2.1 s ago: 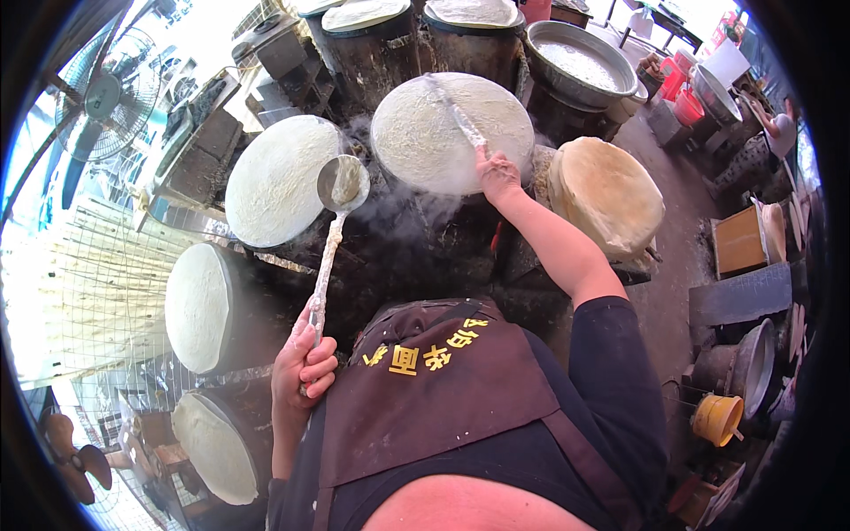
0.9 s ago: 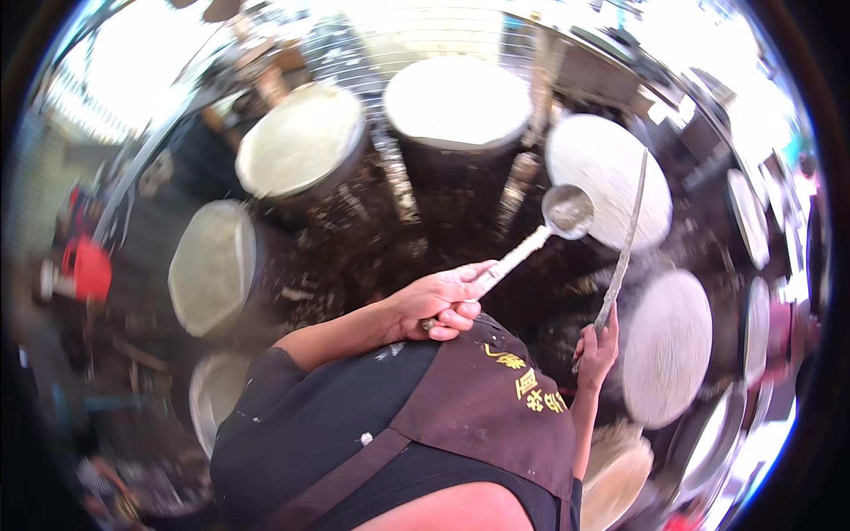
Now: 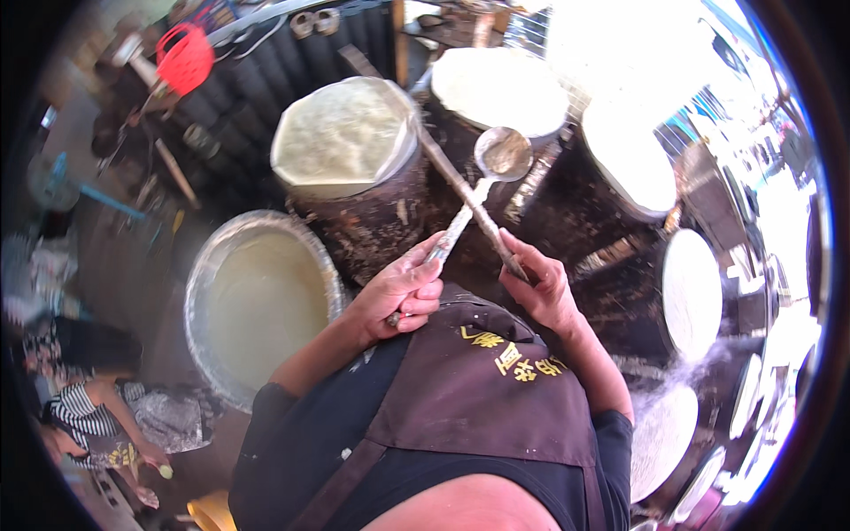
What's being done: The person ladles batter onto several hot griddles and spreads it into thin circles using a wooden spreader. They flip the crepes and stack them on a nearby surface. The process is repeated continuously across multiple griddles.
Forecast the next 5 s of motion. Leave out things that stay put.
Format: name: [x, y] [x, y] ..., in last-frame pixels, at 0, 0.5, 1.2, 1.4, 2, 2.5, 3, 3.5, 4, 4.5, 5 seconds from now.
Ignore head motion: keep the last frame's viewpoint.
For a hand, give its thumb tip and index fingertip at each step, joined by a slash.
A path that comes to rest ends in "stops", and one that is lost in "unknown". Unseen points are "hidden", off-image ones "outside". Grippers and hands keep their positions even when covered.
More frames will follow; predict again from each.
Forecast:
long-handled metal ladle: [467, 210] [331, 208] [247, 269] [225, 215] [403, 190] [505, 226] [492, 237] [361, 183] [318, 194] [328, 186] [319, 180]
long flat wooden spreader: [445, 166] [297, 300] [272, 346] [257, 334] [295, 285] [353, 317] [363, 341] [252, 272] [254, 283] [298, 269] [300, 258]
thin round crepe: [344, 133] [344, 133] [341, 124] [386, 158] [549, 384] outside outside outside stops
thin round crepe: [498, 90] [498, 90] [498, 90] [498, 90] [498, 90] [498, 90] [498, 90] [498, 90] [498, 90] [498, 85] [500, 57]
left hand: [434, 262]/[449, 237] [313, 273]/[322, 252] [257, 327]/[274, 307] [251, 301]/[253, 289] [303, 253]/[328, 294] [381, 300]/[420, 304] [381, 300]/[383, 349] [254, 244]/[292, 293] [261, 266]/[287, 253] [296, 248]/[315, 235] [292, 239]/[321, 224]
right hand: [506, 279]/[503, 232] [409, 202]/[397, 175] [382, 131]/[378, 131] [433, 186]/[433, 184] [561, 396]/[560, 395] outside outside [570, 447]/[585, 441] [521, 267]/[521, 253] [544, 129]/[534, 108] [521, 76]/[521, 80]

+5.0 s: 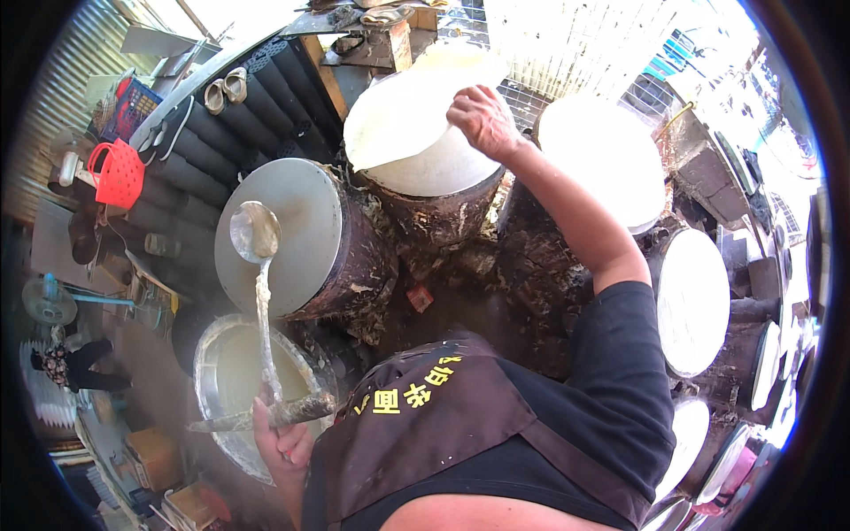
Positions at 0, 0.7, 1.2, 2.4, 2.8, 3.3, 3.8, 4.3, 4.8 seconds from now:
long-handled metal ladle: [263, 308] [325, 302] [419, 423] [439, 493] [302, 435] [316, 423] stops
long flat wooden spreader: [263, 416] [251, 407] [281, 492] [338, 498] [324, 452] [320, 451] [351, 475] [342, 449] [352, 464]
thin round crepe: [414, 106] [490, 510] outside outside outside hidden hidden hidden hidden
left hand: [251, 400]/[271, 376] [254, 401]/[276, 377] [286, 493]/[324, 485] [402, 529]/[419, 501] [308, 486]/[300, 459] [345, 455]/[350, 443] [367, 511]/[366, 498] outside/[380, 525] [384, 527]/[382, 517]
right hand: [451, 116]/[454, 120] [505, 439]/[505, 436] outside outside/[466, 524] [379, 504]/[370, 484] [386, 493]/[381, 482] [383, 484]/[375, 474] [351, 452]/[350, 449] [378, 475]/[369, 467]

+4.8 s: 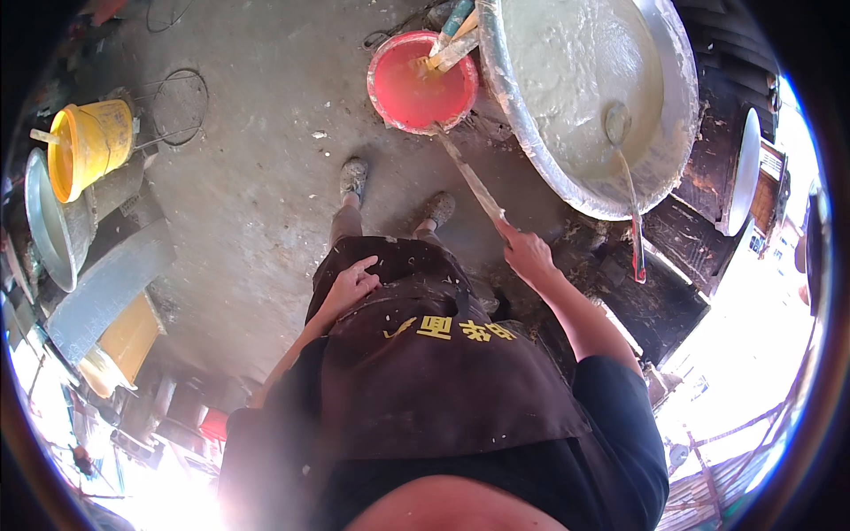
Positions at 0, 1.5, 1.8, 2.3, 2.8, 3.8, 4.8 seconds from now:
long flat wooden spreader: [474, 183] [434, 132] [460, 158] [456, 128] [451, 136] [461, 149] [550, 212]
left hand: [376, 279]/[373, 257] [358, 280]/[356, 261] [373, 281]/[371, 260] [366, 282]/[363, 264] [353, 276]/[353, 258] [369, 283]/[365, 263] [469, 262]/[469, 260]
right hand: [507, 245]/[497, 219] [450, 155]/[437, 135] [500, 208]/[478, 180] [475, 147]/[469, 137] [473, 152]/[479, 156] [487, 187]/[469, 166] [548, 335]/[577, 294]

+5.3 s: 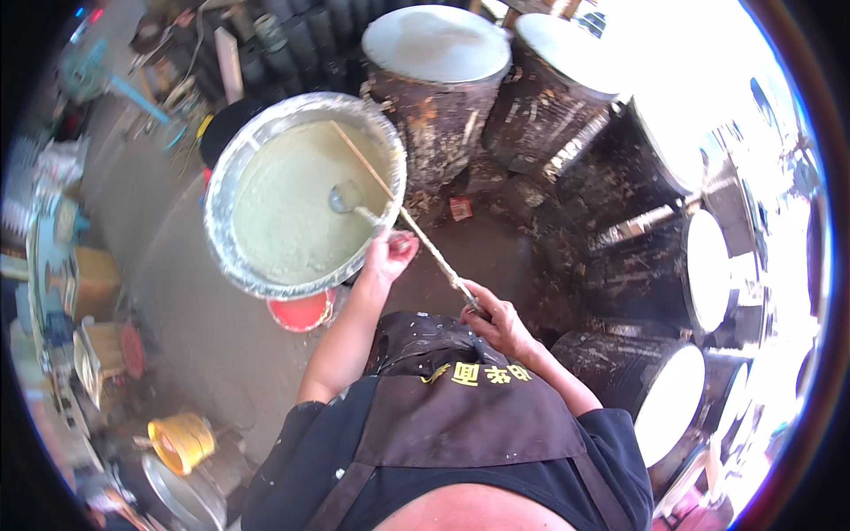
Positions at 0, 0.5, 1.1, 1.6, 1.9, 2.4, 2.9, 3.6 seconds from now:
long-handled metal ladle: [368, 216] [283, 193] [348, 233] [341, 206] [349, 240] [310, 176] [299, 166] [416, 56]
long flat wooden spreader: [406, 216] [424, 203] [442, 212] [427, 208] [422, 246] [425, 182] [383, 187] [469, 78]
left hand: [386, 224]/[393, 235] [273, 239]/[277, 241] [320, 276]/[324, 266] [316, 244]/[318, 226] [341, 274]/[348, 273] [291, 260]/[315, 231] [293, 226]/[302, 206] [396, 88]/[405, 85]
right hand: [467, 322]/[463, 284] [441, 298]/[453, 264] [467, 299]/[470, 274] [460, 284]/[460, 261] [464, 303]/[458, 276] [491, 283]/[486, 247] [437, 232]/[416, 212] [523, 152]/[516, 121]

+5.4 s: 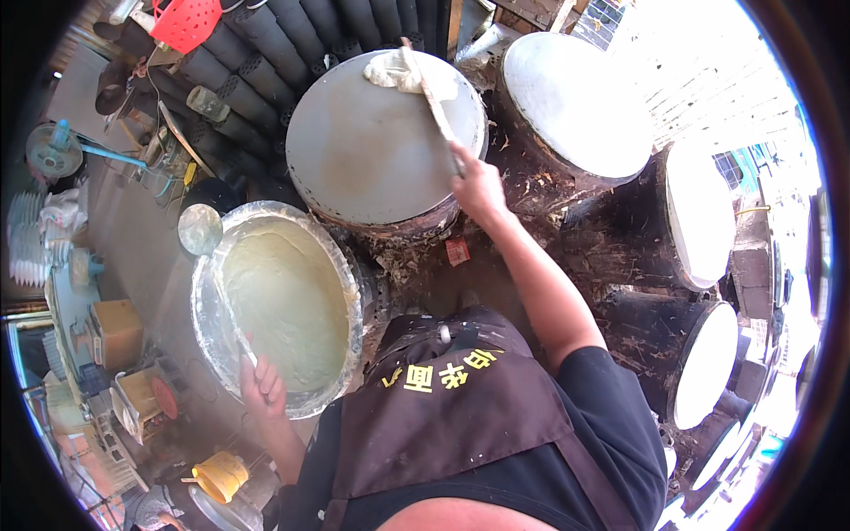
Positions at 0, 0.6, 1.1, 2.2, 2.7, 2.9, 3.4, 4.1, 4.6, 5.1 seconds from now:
long-handled metal ladle: [223, 295] [216, 320] [219, 331] [242, 335] [255, 329] [258, 323] [266, 333] [284, 335] [281, 331] [279, 348]
long flat wooden spreader: [433, 106] [408, 88] [431, 73] [360, 117] [366, 88] [341, 115] [362, 139] [369, 143] [376, 155] [412, 203]
left hand: [242, 360]/[248, 336] [241, 386]/[247, 362] [248, 391]/[253, 369] [282, 398]/[286, 373] [294, 395]/[300, 370] [297, 393]/[302, 369] [308, 403]/[313, 377] [323, 406]/[331, 380] [301, 393]/[312, 370] [287, 399]/[299, 377]
right hand: [460, 178]/[454, 146] [453, 146]/[438, 118] [457, 113]/[447, 96] [430, 127]/[406, 114] [441, 98]/[419, 93] [419, 114]/[396, 114] [440, 112]/[425, 113] [442, 101]/[430, 106] [450, 232]/[434, 209] [462, 263]/[450, 237]

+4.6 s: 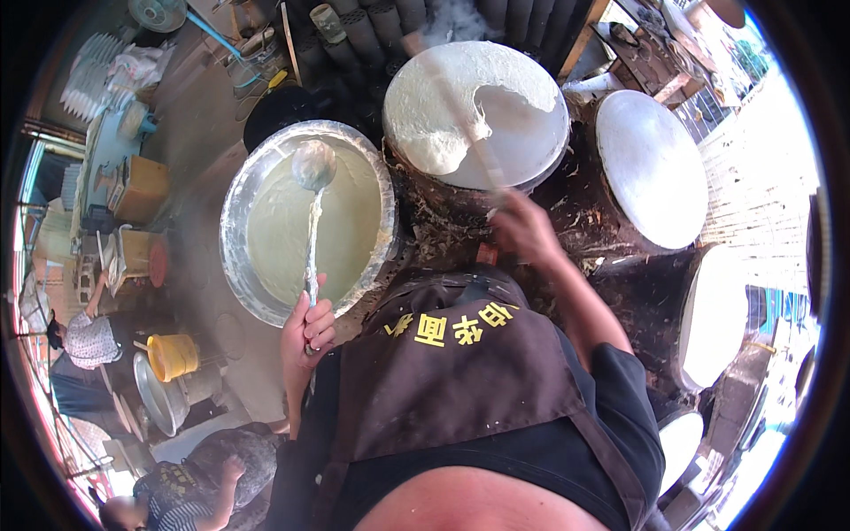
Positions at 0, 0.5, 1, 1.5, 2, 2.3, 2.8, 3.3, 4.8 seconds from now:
long-handled metal ladle: [313, 232] [301, 249] [314, 243] [323, 249] [324, 238] [317, 243] [320, 231] [328, 227] [476, 149]
long flat wooden spreader: [465, 126] [476, 181] [448, 179] [532, 136] [530, 88] [555, 130] [549, 114] [510, 106] [458, 132]
left hand: [302, 294]/[322, 279] [284, 298]/[304, 284] [294, 294]/[317, 279] [303, 303]/[326, 286] [302, 299]/[327, 283] [296, 305]/[320, 289] [300, 295]/[324, 277] [305, 295]/[331, 275] [498, 166]/[502, 177]
right hand: [497, 219]/[492, 194] [494, 251]/[494, 225] [485, 238]/[486, 216] [551, 199]/[549, 180] [558, 138]/[548, 124] [554, 218]/[566, 188] [545, 176]/[548, 145] [523, 168]/[516, 139] [479, 229]/[481, 200]

